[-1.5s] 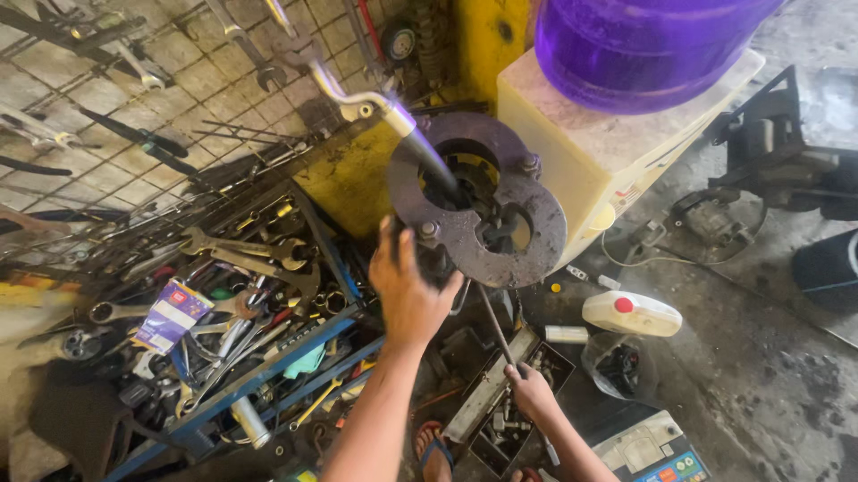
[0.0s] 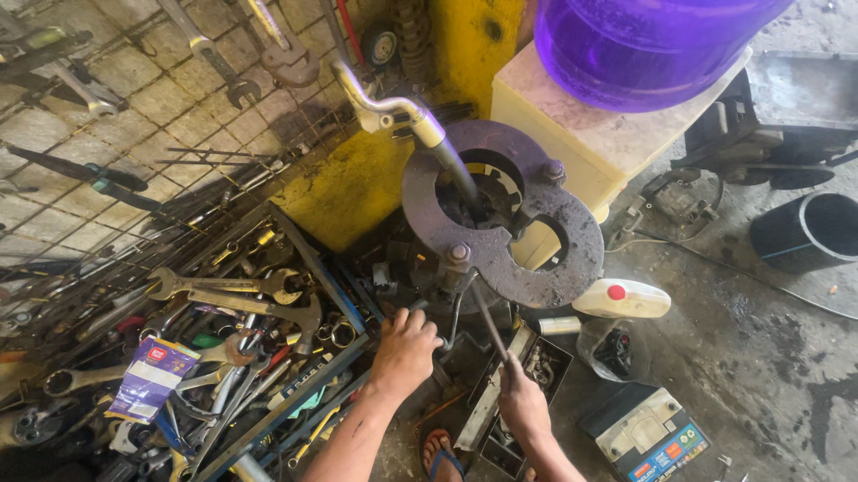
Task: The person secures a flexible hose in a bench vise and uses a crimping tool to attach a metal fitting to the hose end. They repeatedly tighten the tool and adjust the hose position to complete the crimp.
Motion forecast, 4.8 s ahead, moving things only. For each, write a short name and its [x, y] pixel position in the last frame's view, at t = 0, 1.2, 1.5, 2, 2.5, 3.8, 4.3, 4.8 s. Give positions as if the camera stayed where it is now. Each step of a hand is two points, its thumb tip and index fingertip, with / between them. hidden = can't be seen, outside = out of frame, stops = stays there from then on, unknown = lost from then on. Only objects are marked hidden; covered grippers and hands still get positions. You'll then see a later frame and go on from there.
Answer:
metal pump lever rod: [491, 325] [498, 338] [501, 339] [507, 341] [510, 346] [519, 349] [544, 347] [547, 324]
right hand: [503, 369]/[510, 349] [501, 374]/[509, 350] [500, 372]/[509, 349] [500, 376]/[510, 354] [496, 373]/[502, 355] [498, 372]/[503, 359] [514, 353]/[511, 342] [517, 307]/[511, 304]

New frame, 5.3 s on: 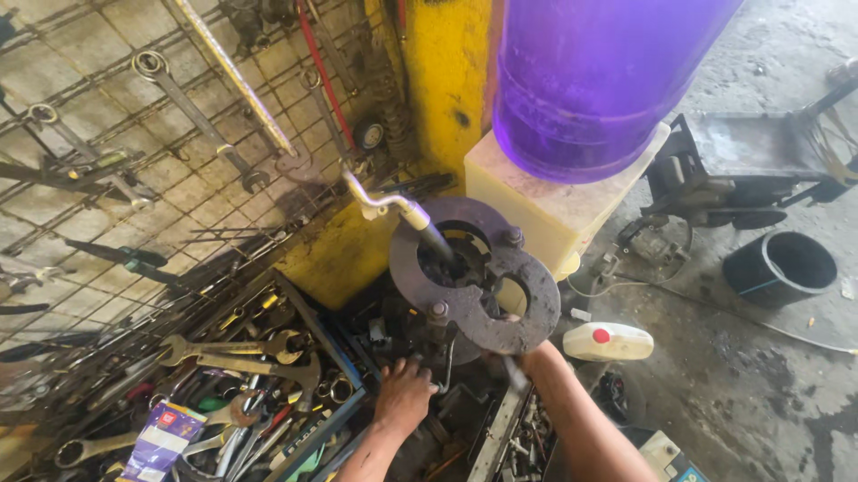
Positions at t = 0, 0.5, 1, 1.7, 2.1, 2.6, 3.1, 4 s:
metal pump lever rod: [515, 372] [558, 368] stops
left hand: [436, 388]/[425, 378] [439, 392]/[430, 385] [449, 392]/[439, 380] [412, 342]/[395, 329] [412, 214]/[401, 214] [423, 219]/[407, 214] [426, 218]/[407, 218] [439, 223]/[428, 219]
right hand: [492, 338]/[487, 333] [488, 334]/[481, 325] [494, 342]/[483, 333] [498, 345]/[489, 331] [469, 338]/[468, 321] [459, 351]/[458, 333] [460, 319]/[475, 292] [470, 342]/[467, 327]

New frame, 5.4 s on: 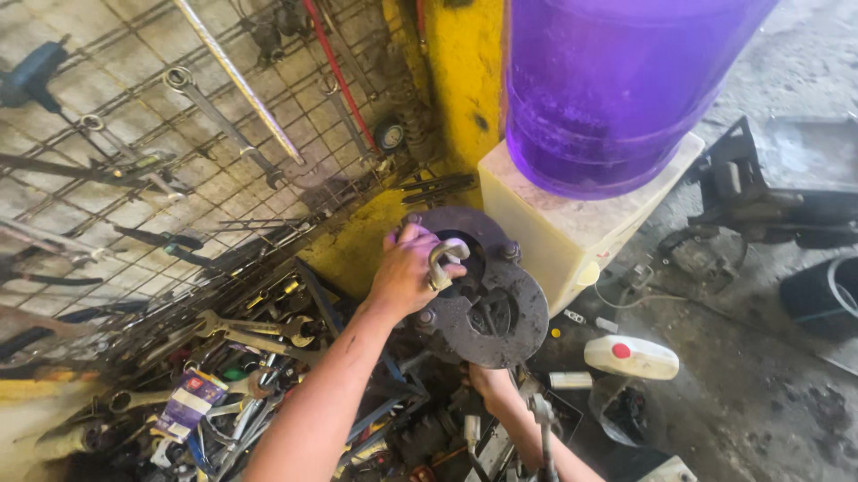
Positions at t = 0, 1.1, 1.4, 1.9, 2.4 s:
left hand: [464, 274]/[446, 255] [454, 264]/[456, 241] [454, 268]/[461, 249] [451, 268]/[454, 256] [451, 268]/[449, 258]
right hand: [469, 338]/[462, 344] [474, 348]/[465, 363] [478, 340]/[465, 353] [480, 340]/[471, 363] [477, 337]/[465, 358]

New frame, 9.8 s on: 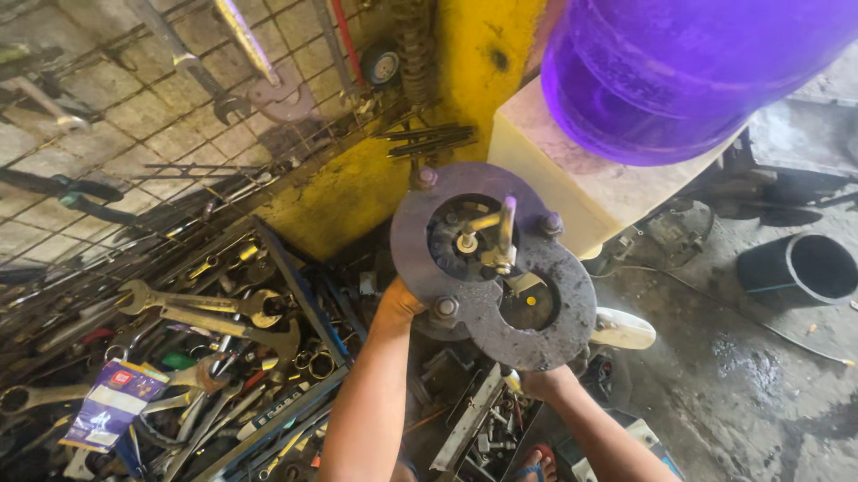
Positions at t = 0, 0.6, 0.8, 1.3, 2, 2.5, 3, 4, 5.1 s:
metal pump lever rod: [526, 383] [522, 383] [521, 383] [518, 383] hidden hidden [509, 393] stops
right hand: [521, 362]/[503, 343] [484, 384]/[491, 377] [512, 385]/[510, 371] [512, 378]/[514, 371] [514, 383]/[514, 382] [517, 393]/[520, 377] [599, 242]/[584, 213] [532, 227]/[506, 241] [552, 223]/[499, 219]

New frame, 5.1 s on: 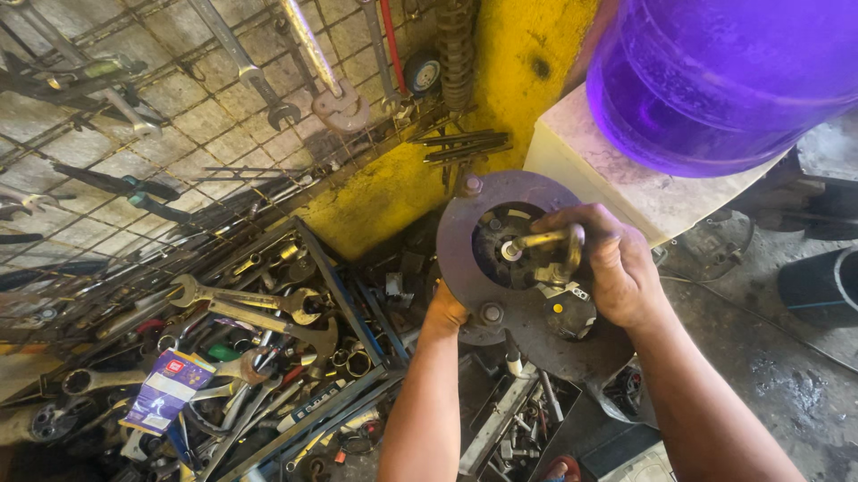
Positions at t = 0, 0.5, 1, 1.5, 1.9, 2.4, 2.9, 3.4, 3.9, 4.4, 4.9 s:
black rubber hose with metal fittings: [519, 246] hidden hidden hidden hidden [515, 255] [531, 265] [548, 302] [546, 295] [532, 258] [526, 255]
right hand: [607, 228]/[545, 223] [587, 373]/[598, 357] [542, 401]/[542, 395] [533, 414]/[532, 394] [657, 255]/[633, 228] [586, 253]/[547, 236] [602, 249]/[562, 231] [583, 309]/[588, 246] [584, 300]/[580, 248] [575, 300]/[573, 253] [569, 303]/[565, 254]

